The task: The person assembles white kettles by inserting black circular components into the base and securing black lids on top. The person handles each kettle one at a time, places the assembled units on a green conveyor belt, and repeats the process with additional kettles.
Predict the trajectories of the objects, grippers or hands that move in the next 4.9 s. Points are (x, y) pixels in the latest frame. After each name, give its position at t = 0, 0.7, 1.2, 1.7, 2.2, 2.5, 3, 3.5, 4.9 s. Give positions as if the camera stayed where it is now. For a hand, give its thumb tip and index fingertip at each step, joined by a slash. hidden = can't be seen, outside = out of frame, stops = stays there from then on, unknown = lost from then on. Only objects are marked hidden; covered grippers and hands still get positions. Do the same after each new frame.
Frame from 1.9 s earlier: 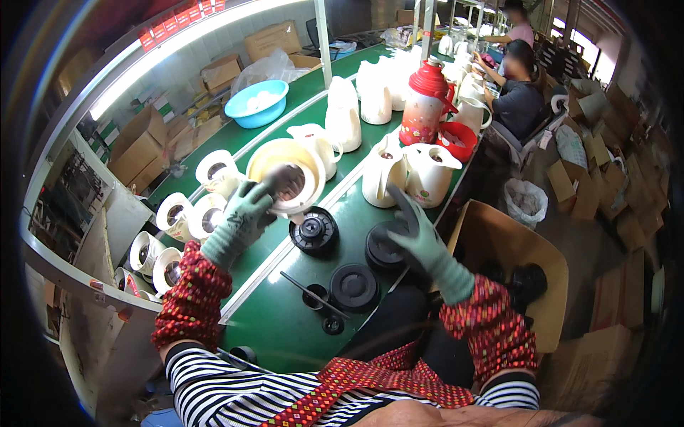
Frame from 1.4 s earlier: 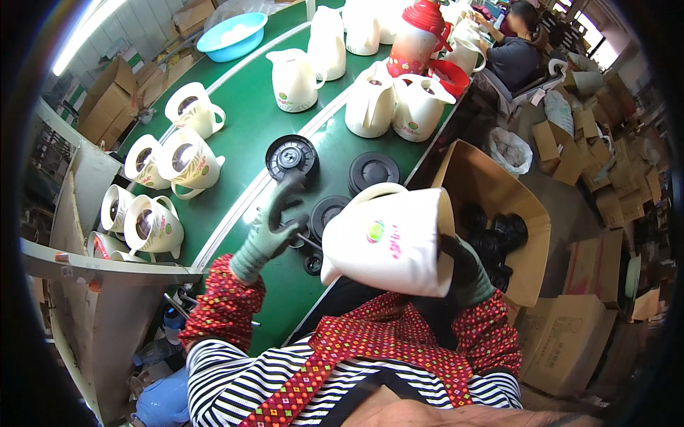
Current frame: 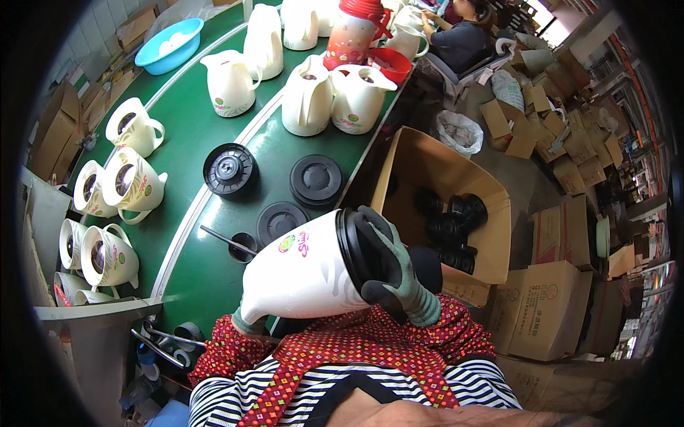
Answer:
white kettle: (305, 267) (321, 262) (336, 268) (337, 278) (326, 298) (326, 310) (340, 287) (319, 320) (364, 283)
black round kettle base: (360, 254) (411, 267) (429, 280) (428, 289) (410, 313) (413, 327) (438, 297) (421, 346) hidden
left hand: (292, 262)/(302, 248) (289, 244)/(296, 224) (316, 246)/(324, 218) (320, 268)/(326, 241) (322, 286)/(319, 259) (338, 296)/(338, 273) (319, 279)/(319, 260) (350, 299)/(364, 277) (357, 319)/(370, 285)
right hand: (358, 294)/(358, 218) (401, 306)/(406, 218) (411, 291)/(414, 226) (399, 301)/(413, 238) (406, 319)/(394, 254) (394, 361)/(380, 318) (410, 316)/(414, 252) (388, 382)/(378, 375) (380, 315)/(378, 291)

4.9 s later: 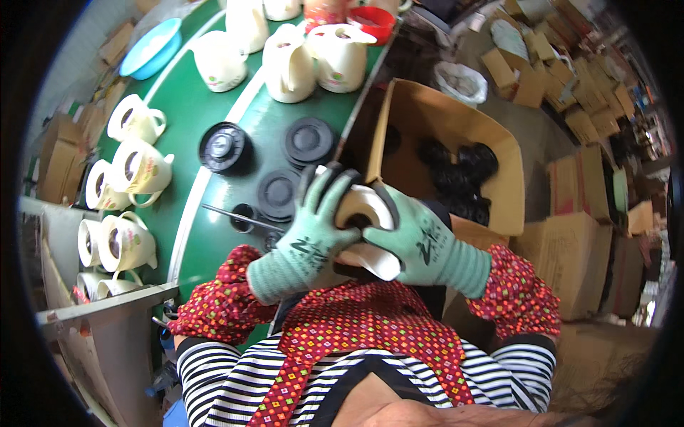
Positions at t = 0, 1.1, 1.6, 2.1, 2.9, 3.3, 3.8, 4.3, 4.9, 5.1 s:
white kettle: (361, 230) (188, 84) (185, 77) stops
white kettle: (135, 120) (135, 120) (135, 120) (138, 121) (241, 125) (311, 226) (257, 238) (280, 218) (336, 220) (310, 212)
black round kettle base: (309, 141) (309, 141) (309, 141) (309, 141) (309, 141) (309, 141) (306, 139) (326, 188) (394, 198) (372, 196)
left hand: (353, 266)/(362, 227) (189, 63)/(154, 71) (185, 62)/(156, 74) (138, 126)/(132, 120) (251, 192)/(256, 161) (284, 225)/(296, 204) (238, 231)/(246, 214) (274, 218)/(279, 199) (275, 207)/(270, 191) (287, 212)/(284, 192)
right hand: (374, 259)/(368, 232) (374, 206)/(374, 187) (369, 204)/(367, 187) (369, 210)/(367, 193) (265, 119)/(267, 122) (358, 196)/(335, 178) (298, 161)/(298, 125) (328, 221)/(322, 150) (383, 171)/(353, 170) (398, 218)/(392, 149)

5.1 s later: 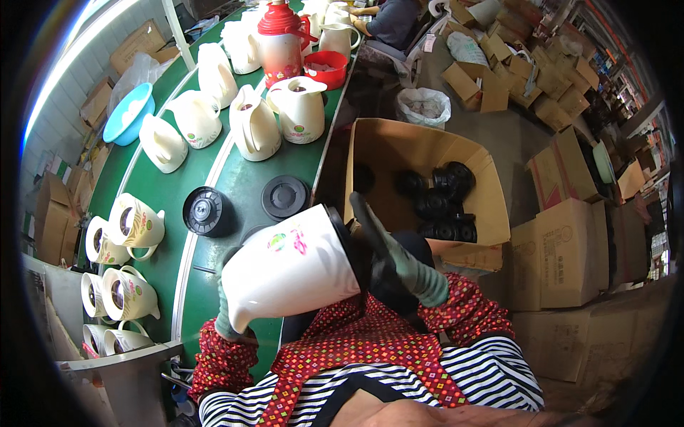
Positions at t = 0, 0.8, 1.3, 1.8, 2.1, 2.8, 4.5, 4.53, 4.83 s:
white kettle: (289, 267) (324, 283) (322, 281) (319, 283) (299, 305) (314, 269) (297, 316) (295, 311) (270, 266)
black round kettle base: (344, 243) hidden hidden hidden (364, 294) (364, 265) (338, 328) (333, 323) (319, 265)
left hand: (268, 270)/(262, 252) (283, 277)/(278, 256) (276, 274)/(275, 255) (271, 264)/(268, 249) (310, 299)/(318, 292) (281, 259)/(269, 223) (267, 289)/(301, 268) (265, 283)/(301, 264) (213, 256)/(242, 234)
right hand: (362, 263)/(349, 199) (346, 254)/(326, 227) (365, 240)/(332, 226) (375, 245)/(343, 237) (372, 347)/(330, 292) (351, 291)/(342, 242) (346, 369)/(293, 355) (342, 363)/(294, 345) (309, 308)/(288, 256)

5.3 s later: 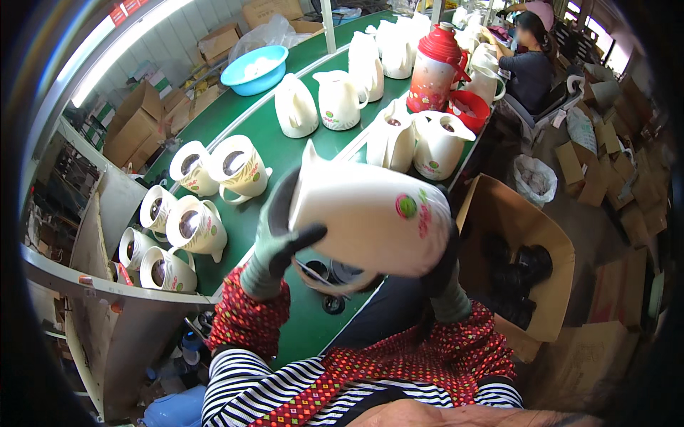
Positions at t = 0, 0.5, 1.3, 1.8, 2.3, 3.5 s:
white kettle: (369, 219) (310, 139) stops
white kettle: (239, 168) (239, 168) (242, 165) (323, 230) (365, 329) (362, 312)
black round kettle base: (398, 221) (398, 221) (398, 221) (398, 221) (398, 221) (418, 308)
left hand: (326, 229)/(305, 165) (317, 118)/(281, 102) (246, 182)/(237, 169) (306, 287)/(314, 271) (345, 328)/(356, 292) (346, 305)/(358, 282)
right hand: (426, 235)/(434, 203) (438, 249)/(431, 238) (422, 260)/(413, 249) (341, 231)/(343, 207) (417, 323)/(402, 295) (415, 335)/(420, 269)

